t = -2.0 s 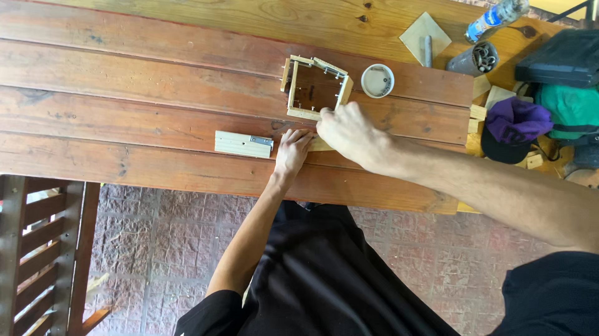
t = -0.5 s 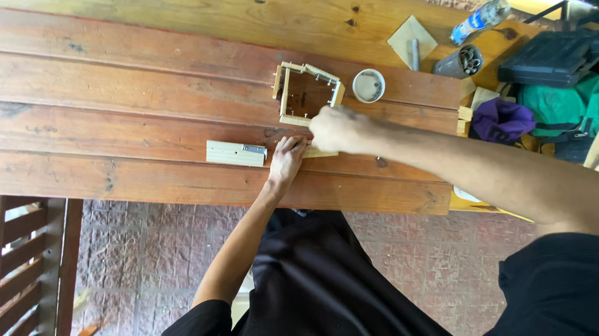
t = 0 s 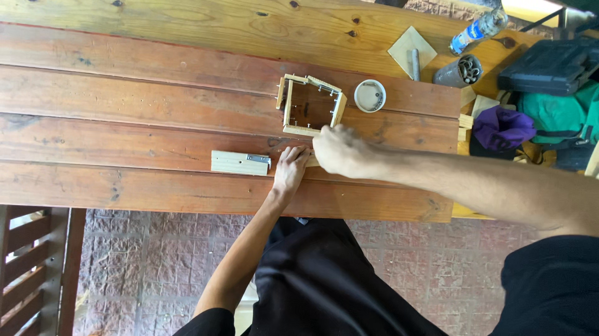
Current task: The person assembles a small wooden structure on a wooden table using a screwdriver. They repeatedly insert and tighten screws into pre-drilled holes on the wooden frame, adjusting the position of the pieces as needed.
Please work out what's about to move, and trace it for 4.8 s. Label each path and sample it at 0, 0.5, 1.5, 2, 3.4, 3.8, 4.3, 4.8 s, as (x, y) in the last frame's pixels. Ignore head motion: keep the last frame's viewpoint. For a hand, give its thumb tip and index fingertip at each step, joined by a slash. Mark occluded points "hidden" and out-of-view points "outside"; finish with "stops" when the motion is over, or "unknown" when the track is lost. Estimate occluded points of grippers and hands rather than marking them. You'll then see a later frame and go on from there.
green and black screwdriver: (313, 154) (317, 157) (325, 162) hidden (317, 151) stops
right hand: (328, 154)/(329, 153) (328, 152)/(330, 156) (331, 154)/(334, 151) (338, 159)/(341, 158) (335, 154)/(340, 152) (340, 155)/(338, 155) (325, 156)/(331, 145) (328, 158)/(334, 157)

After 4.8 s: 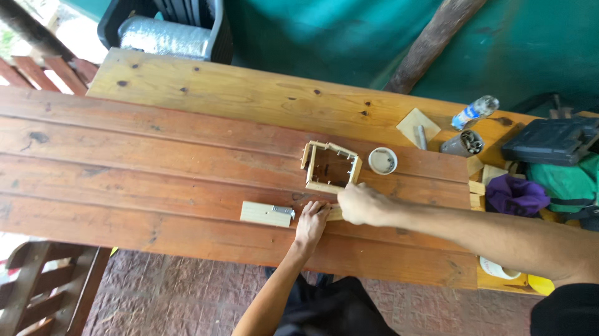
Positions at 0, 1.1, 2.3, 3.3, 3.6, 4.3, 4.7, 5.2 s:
right hand: (348, 211)/(353, 211) (359, 214)/(359, 213) (352, 198)/(346, 196) (349, 209)/(353, 207) (349, 203)/(346, 199) (350, 202)/(352, 203) (360, 214)/(360, 209) (344, 203)/(347, 204)

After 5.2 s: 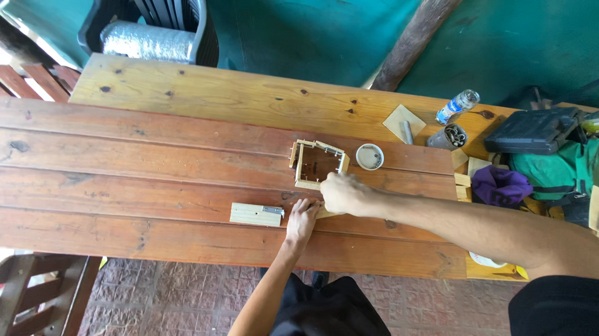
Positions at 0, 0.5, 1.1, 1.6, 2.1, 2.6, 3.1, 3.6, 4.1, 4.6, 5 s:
green and black screwdriver: hidden hidden (324, 202) (325, 202) (325, 202) (325, 202) (325, 201) (326, 201) (326, 200) (327, 200) (356, 199)
right hand: (333, 201)/(336, 202) (336, 200)/(339, 200) (333, 196)/(337, 194) (335, 203)/(335, 198) (344, 205)/(342, 196) (328, 210)/(333, 194) (338, 201)/(337, 193) (337, 197)/(336, 194) (338, 197)/(334, 191) (339, 193)/(342, 196) (364, 197)/(375, 206)

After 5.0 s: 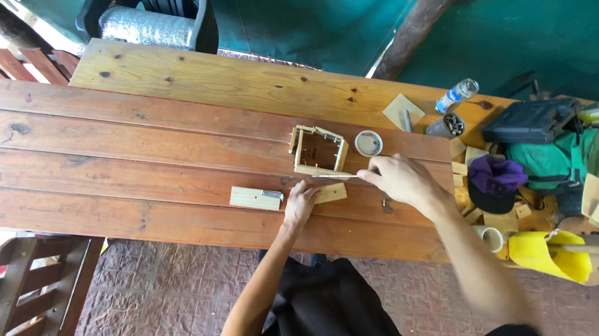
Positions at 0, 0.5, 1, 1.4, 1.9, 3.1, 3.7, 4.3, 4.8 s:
green and black screwdriver: (356, 175) (368, 213) (369, 216) (371, 214) (363, 227) (327, 197) (337, 192) (316, 194) (315, 194)
left hand: (321, 193)/(319, 190) (308, 187)/(310, 183) (313, 189)/(316, 185) (314, 190)/(316, 184) (316, 193)/(314, 189) (313, 195)/(311, 190) stops
right hand: (363, 173)/(373, 183) (368, 212)/(372, 219) (370, 215)/(373, 222) (376, 216)/(370, 219) (362, 231)/(355, 222) (334, 215)/(331, 220) (336, 207)/(330, 210) (327, 210)/(327, 219) (326, 208)/(325, 213)

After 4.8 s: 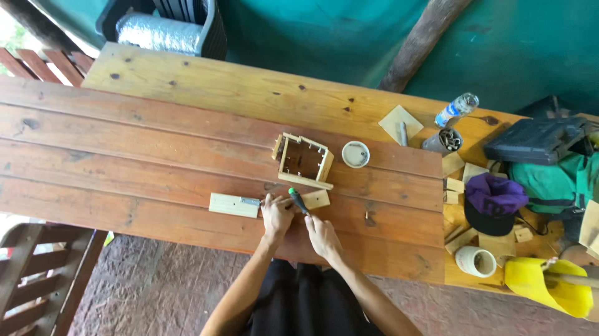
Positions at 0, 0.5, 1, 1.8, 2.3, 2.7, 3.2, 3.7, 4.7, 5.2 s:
green and black screwdriver: (299, 202) (303, 202) (300, 204) (303, 201) (308, 202) (312, 191) (312, 193) (307, 194) (311, 194) (303, 201)
right hand: (307, 216)/(308, 221) (313, 219)/(309, 231) (308, 219)/(314, 235) (311, 218)/(312, 235) (310, 219)/(314, 235) (315, 210)/(314, 230) (316, 212)/(314, 229) (315, 212)/(314, 230) (315, 214)/(313, 234) (310, 217)/(309, 237)

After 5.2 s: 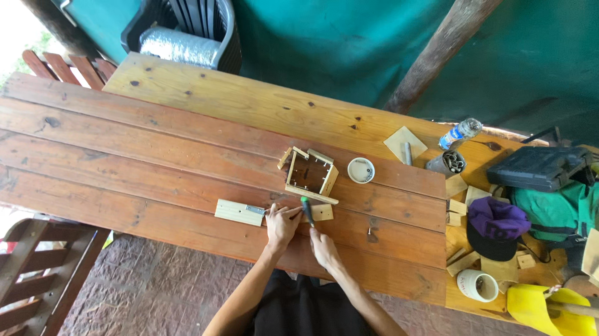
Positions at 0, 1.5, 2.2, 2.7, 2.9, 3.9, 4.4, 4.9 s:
green and black screwdriver: (308, 211) (325, 189) (315, 202) (318, 195) (313, 203) stops
right hand: (314, 227)/(312, 247) (318, 196)/(318, 190) (315, 208)/(310, 197) (329, 197)/(327, 194) (323, 196)/(319, 197) (318, 193)/(317, 195) (325, 198)/(320, 187) (320, 203)/(325, 198)

